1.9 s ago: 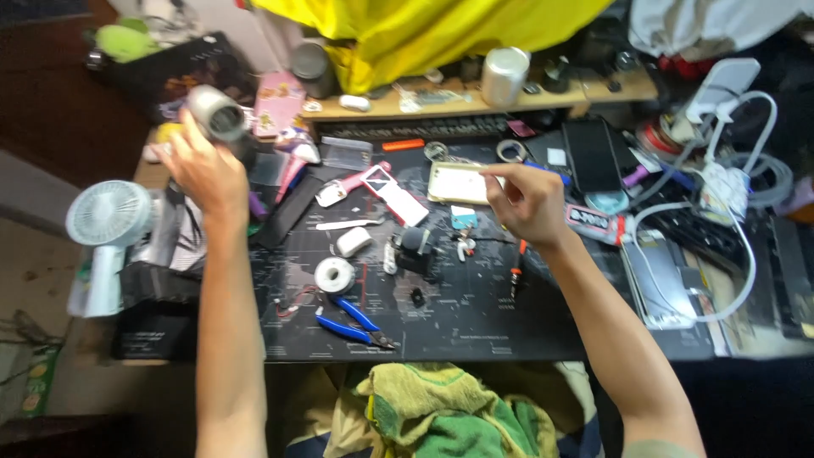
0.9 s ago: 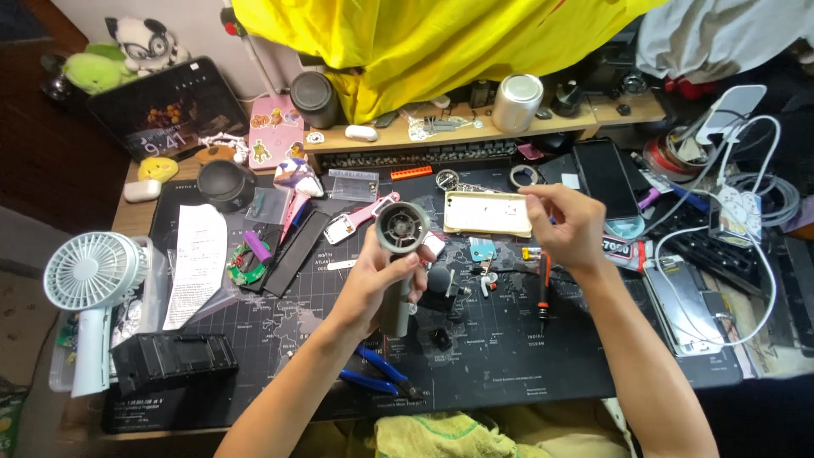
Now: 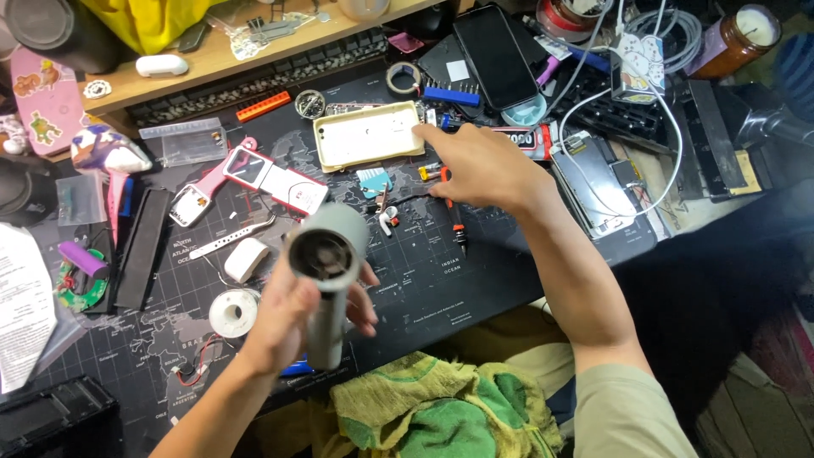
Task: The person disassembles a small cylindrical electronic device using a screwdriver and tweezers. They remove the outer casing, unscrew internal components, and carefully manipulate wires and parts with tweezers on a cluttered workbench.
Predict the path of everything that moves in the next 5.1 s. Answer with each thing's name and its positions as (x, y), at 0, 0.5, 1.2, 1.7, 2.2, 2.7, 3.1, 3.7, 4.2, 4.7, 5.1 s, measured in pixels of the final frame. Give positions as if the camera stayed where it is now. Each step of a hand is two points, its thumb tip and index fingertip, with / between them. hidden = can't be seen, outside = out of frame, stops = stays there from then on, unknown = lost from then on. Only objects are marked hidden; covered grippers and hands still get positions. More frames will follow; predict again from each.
grey handheld turbo fan: (327, 282) (331, 295) (285, 274) (290, 282) (288, 280) (287, 280) (292, 281) (292, 283) (290, 282) (279, 278) (278, 279)
orange and black screwdriver: (454, 214) (440, 114) (380, 207) (363, 207) (355, 212) (374, 216) (375, 221) stops
left hand: (309, 281)/(336, 231) (320, 277)/(345, 242) (288, 255)/(256, 206) (209, 239)/(275, 212) (206, 242)/(270, 215) (226, 261)/(267, 214) (235, 257)/(279, 224) (235, 257)/(279, 225) (226, 243)/(281, 223) (215, 250)/(263, 215) (216, 256)/(263, 216)
right hand: (437, 194)/(420, 134) (480, 66)/(475, 38) (406, 207)/(435, 191) (377, 208)/(398, 195) (371, 217)/(392, 202) (382, 203)/(375, 196) (380, 218)/(381, 180) (384, 223)/(397, 173) (378, 230)/(384, 194) (384, 222)/(375, 191) (389, 231)/(392, 198)

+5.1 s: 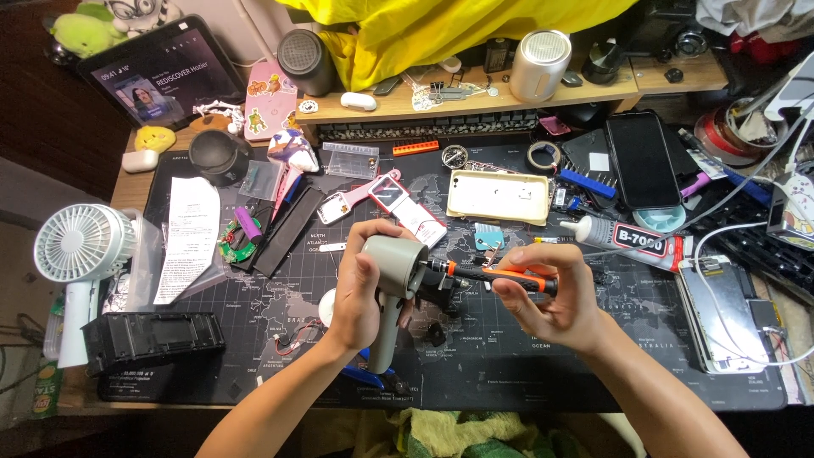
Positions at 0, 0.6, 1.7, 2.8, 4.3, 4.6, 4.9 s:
right hand: (495, 281)/(510, 253) (494, 285)/(511, 268) (480, 269)/(475, 260) (482, 266)/(475, 266) (483, 269)/(475, 271) (476, 274)/(479, 242) (478, 265)/(472, 261)

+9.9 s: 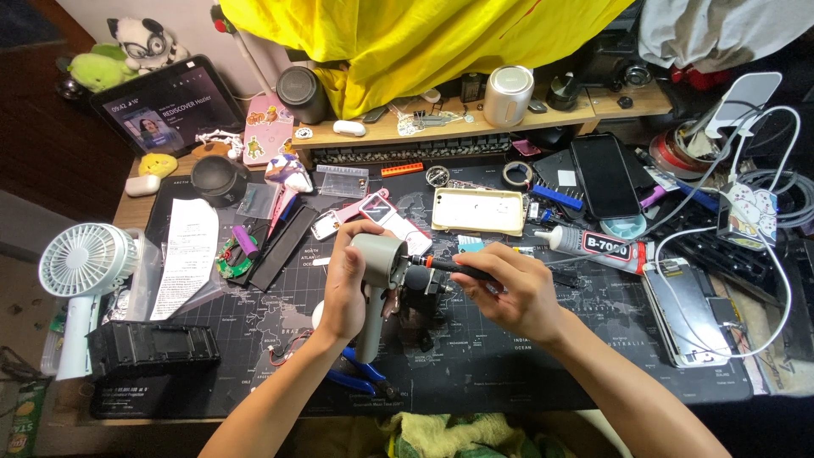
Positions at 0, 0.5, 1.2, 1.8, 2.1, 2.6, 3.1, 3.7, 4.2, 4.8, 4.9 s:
orange and black screwdriver: (466, 268) (462, 268) (463, 267) (463, 266) (469, 265) (466, 267) (457, 265) (466, 265) (459, 262) (521, 222) (551, 211)
left hand: (345, 244)/(376, 231) (345, 245)/(378, 231) (344, 248)/(374, 233) (346, 246)/(379, 232) (348, 245)/(380, 230) (347, 244)/(378, 230) (347, 243)/(380, 230) (349, 242)/(379, 229) (347, 238)/(378, 228) (326, 224)/(366, 216) (330, 224)/(370, 217)
right hand: (453, 271)/(449, 261) (462, 268)/(454, 268) (452, 270)/(447, 263) (462, 267)/(457, 260) (454, 274)/(457, 249) (458, 269)/(453, 261) (467, 267)/(456, 274) (457, 268)/(451, 259) (463, 265)/(454, 273) (523, 226)/(538, 209) (552, 211)/(562, 197)

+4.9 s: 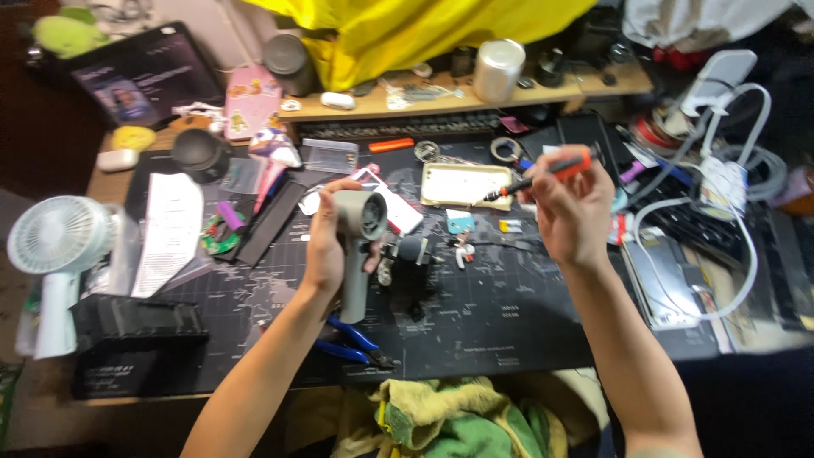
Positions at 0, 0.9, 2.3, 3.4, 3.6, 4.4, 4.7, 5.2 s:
grey handheld turbo fan: (357, 242) (370, 247) (362, 255) (370, 247) (379, 229) (412, 238) (431, 251) (371, 266)
orange and black screwdriver: (537, 177) (524, 168) (510, 159) (427, 240) (437, 230) (502, 198) (491, 207) (546, 150)
left hand: (318, 193)/(357, 187) (327, 196)/(370, 190) (321, 201)/(370, 193) (314, 238)/(332, 198) (371, 246)/(337, 182) (407, 261)/(362, 199) (434, 272)/(422, 228) (386, 289)/(362, 220)
right hand: (539, 176)/(548, 163) (543, 156)/(517, 155) (510, 156)/(497, 146) (395, 304)/(399, 265) (409, 281)/(406, 263) (446, 263)/(452, 223) (433, 269)/(441, 230) (524, 174)/(500, 145)

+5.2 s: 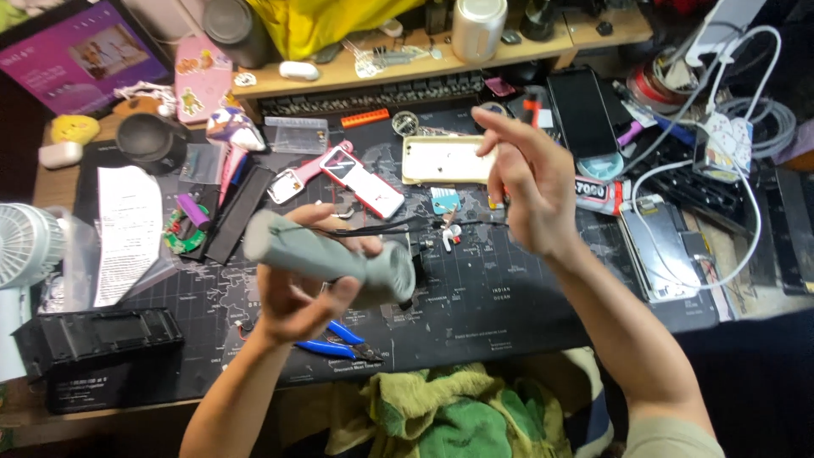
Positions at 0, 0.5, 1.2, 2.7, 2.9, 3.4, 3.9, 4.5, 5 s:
grey handheld turbo fan: (337, 262) (210, 226) (157, 199) (248, 223) (190, 221) (115, 237) (125, 231) (132, 245) (222, 242)
orange and black screwdriver: (529, 117) (463, 199) hidden (469, 227) (469, 227) (469, 227) (469, 227) (469, 227) hidden
small black vise: (384, 247) (384, 247) (399, 241) (584, 107) stops
blue-handled flush cutters: (336, 343) (336, 343) (336, 343) (336, 343) (336, 343) (318, 346) (293, 338) (280, 329) (280, 329)
silver curved tweezers: (318, 220) (318, 220) (318, 220) (318, 220) (318, 220) (318, 220) (318, 220) (301, 231) hidden
left hand: (356, 285)/(323, 211) (147, 220)/(186, 163) (66, 190)/(103, 152) (196, 235)/(193, 191) (119, 227)/(126, 194) (43, 229)/(49, 199) (23, 223)/(21, 207) (63, 243)/(56, 212) (251, 268)/(235, 208)
right hand: (504, 148)/(477, 114) (461, 217)/(444, 219) (403, 252)/(400, 227) (527, 165)/(532, 142) (457, 225)/(452, 210) (338, 385)/(321, 359) (322, 333)/(310, 336) (317, 230)/(313, 224) (331, 217)/(332, 212)

